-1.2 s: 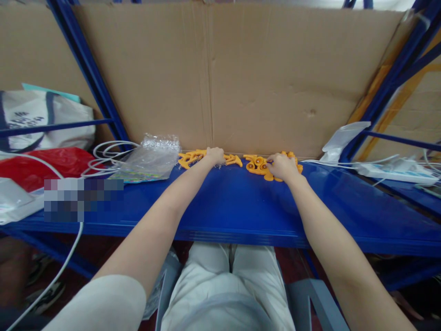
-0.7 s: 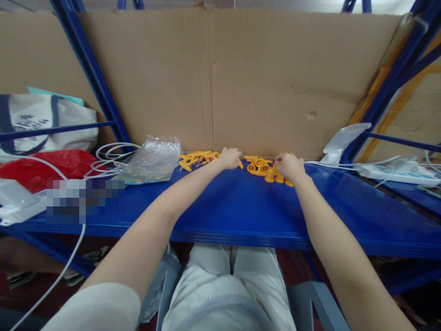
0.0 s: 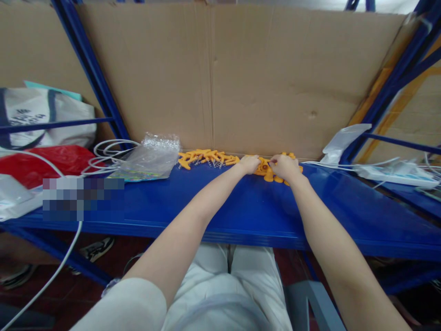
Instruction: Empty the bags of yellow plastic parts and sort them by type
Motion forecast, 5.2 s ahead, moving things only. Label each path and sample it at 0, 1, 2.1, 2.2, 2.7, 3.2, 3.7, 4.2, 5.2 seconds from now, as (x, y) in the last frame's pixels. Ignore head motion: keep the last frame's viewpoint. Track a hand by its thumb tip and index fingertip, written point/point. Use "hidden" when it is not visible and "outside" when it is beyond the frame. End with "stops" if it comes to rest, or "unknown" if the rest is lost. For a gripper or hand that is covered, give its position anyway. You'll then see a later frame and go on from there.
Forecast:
yellow T-handle corkscrew: (259, 161) (260, 156) (233, 159) (233, 159) (235, 160) (231, 166) (233, 171) stops
yellow plastic corkscrew sleeve: hidden (266, 153) (248, 163) (249, 163) (249, 167) (244, 166) (244, 171) (247, 169) (245, 167)
left hand: (257, 166)/(259, 167) (255, 156)/(267, 151) (226, 158)/(232, 155) (227, 160)/(232, 157) (227, 162)/(235, 158) (230, 169)/(231, 168) (230, 174)/(230, 172) (237, 175)/(234, 176) (235, 176)/(232, 175)
right hand: (272, 162)/(269, 164) (268, 143)/(257, 147) (245, 165)/(241, 161) (246, 166)/(241, 160) (240, 168)/(238, 167) (243, 168)/(241, 164) (243, 173)/(243, 168) (247, 171)/(244, 165) (246, 169)/(243, 167)

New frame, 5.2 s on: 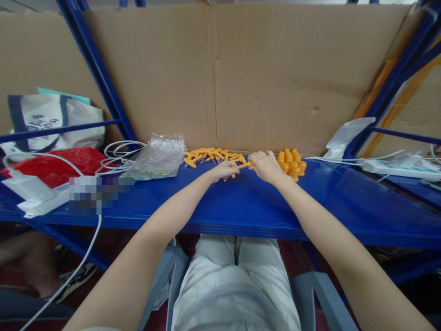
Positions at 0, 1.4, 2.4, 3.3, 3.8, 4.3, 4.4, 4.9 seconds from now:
yellow T-handle corkscrew: (238, 167) (228, 163) (242, 166) (252, 153) (254, 150) (256, 155) (256, 155) (230, 147)
yellow plastic corkscrew sleeve: (249, 164) (274, 170) hidden hidden hidden hidden hidden hidden
left hand: (239, 173)/(237, 172) (233, 160)/(235, 167) (237, 167)/(239, 161) (242, 160)/(243, 161) (249, 165)/(246, 172) (248, 165)/(244, 168) (247, 164)/(244, 167) (231, 155)/(229, 159)
right hand: (250, 165)/(247, 163) (277, 172)/(273, 172) (253, 162)/(249, 158) (246, 161)/(238, 158) (246, 162)/(239, 158) (246, 166)/(235, 161) (247, 166)/(236, 160) (252, 163)/(246, 161)

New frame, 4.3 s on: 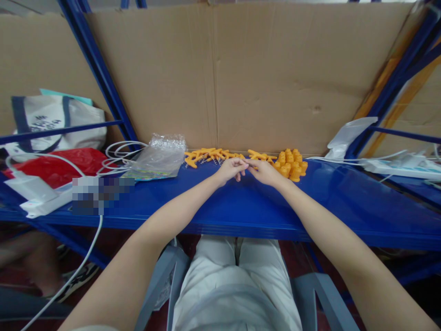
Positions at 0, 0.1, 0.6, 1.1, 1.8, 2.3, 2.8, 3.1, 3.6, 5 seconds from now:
yellow T-handle corkscrew: (257, 155) (257, 155) (231, 147) (217, 154) hidden hidden hidden hidden hidden hidden
yellow T-handle corkscrew: hidden hidden hidden hidden hidden hidden (250, 169) (248, 167) (242, 150) (241, 159)
yellow plastic corkscrew sleeve: hidden hidden hidden hidden hidden hidden (257, 171) (255, 166) (257, 159) (255, 161)
left hand: (249, 165)/(245, 169) (248, 165)/(245, 168) (232, 155)/(230, 160) (227, 157)/(226, 159) (243, 173)/(247, 166) (246, 175)/(248, 172) (245, 176)/(249, 168) (246, 173)/(250, 166) (237, 154)/(240, 154) (240, 163)/(238, 147)
right hand: (247, 167)/(236, 161) (248, 167)/(237, 160) (253, 163)/(246, 162) (256, 162)/(250, 162) (273, 159)/(268, 160) (261, 169)/(257, 167) (256, 173)/(252, 168) (255, 167)/(248, 166) (252, 161)/(250, 155) (254, 165)/(252, 161)

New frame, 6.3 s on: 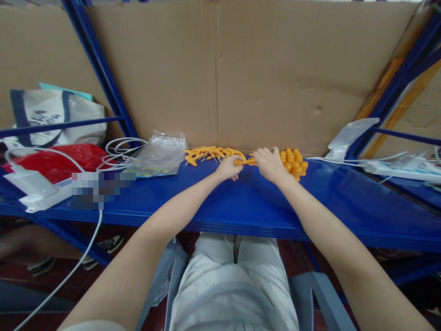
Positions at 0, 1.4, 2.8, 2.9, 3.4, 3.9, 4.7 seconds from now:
yellow plastic corkscrew sleeve: (253, 161) (263, 159) (272, 161) (272, 162) (270, 164) hidden hidden
left hand: (241, 167)/(243, 161) (240, 166)/(240, 162) (236, 164)/(236, 159) (236, 163)/(236, 158) (235, 162)/(237, 157) (237, 164)/(241, 160) (250, 169)/(250, 170)
right hand: (257, 159)/(252, 158) (264, 161)/(259, 157) (269, 164)/(266, 165) (270, 166)/(267, 168) (270, 169)/(263, 168) (249, 166)/(246, 165) (249, 160)/(248, 163)

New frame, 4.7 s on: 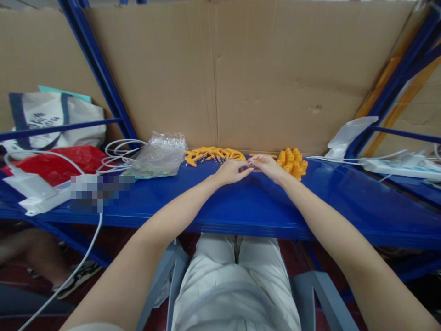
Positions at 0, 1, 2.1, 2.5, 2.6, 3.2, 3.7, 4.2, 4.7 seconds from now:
yellow T-handle corkscrew: (247, 165) (244, 142) (220, 153) hidden hidden hidden hidden hidden hidden
left hand: (250, 169)/(249, 170) (243, 156)/(239, 159) (222, 160)/(219, 152) (228, 160)/(231, 155) (229, 161)/(233, 158) (230, 162)/(234, 161) (230, 162)/(234, 161) (231, 162)/(236, 161) (234, 161)/(240, 147)
right hand: (248, 160)/(248, 162) (265, 158)/(262, 156) (274, 157)/(269, 159) (260, 163)/(259, 161) (260, 164)/(259, 162) (263, 165)/(263, 164) (264, 163)/(261, 164) (265, 157)/(261, 160) (253, 158)/(248, 159)

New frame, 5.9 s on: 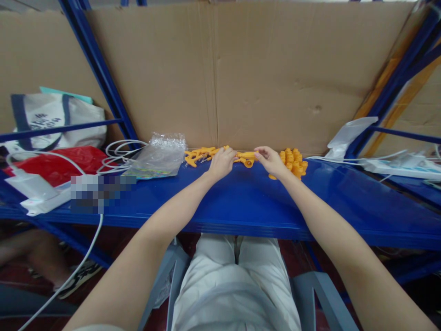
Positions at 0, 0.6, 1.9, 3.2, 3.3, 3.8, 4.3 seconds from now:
yellow T-handle corkscrew: (238, 154) (238, 154) (236, 157) (228, 155) (229, 154) (238, 150) (250, 150)
yellow plastic corkscrew sleeve: (251, 155) (253, 154) (274, 149) hidden hidden hidden hidden
left hand: (234, 156)/(236, 157) (234, 157)/(236, 158) (234, 158)/(234, 160) (225, 163)/(235, 163) (228, 163)/(237, 163) (238, 164)/(249, 162) (246, 166)/(252, 160)
right hand: (253, 152)/(250, 151) (253, 156)/(249, 149) (270, 153)/(270, 144) (264, 157)/(261, 159) (256, 159)/(253, 159) (241, 164)/(247, 163) (245, 163)/(251, 169)

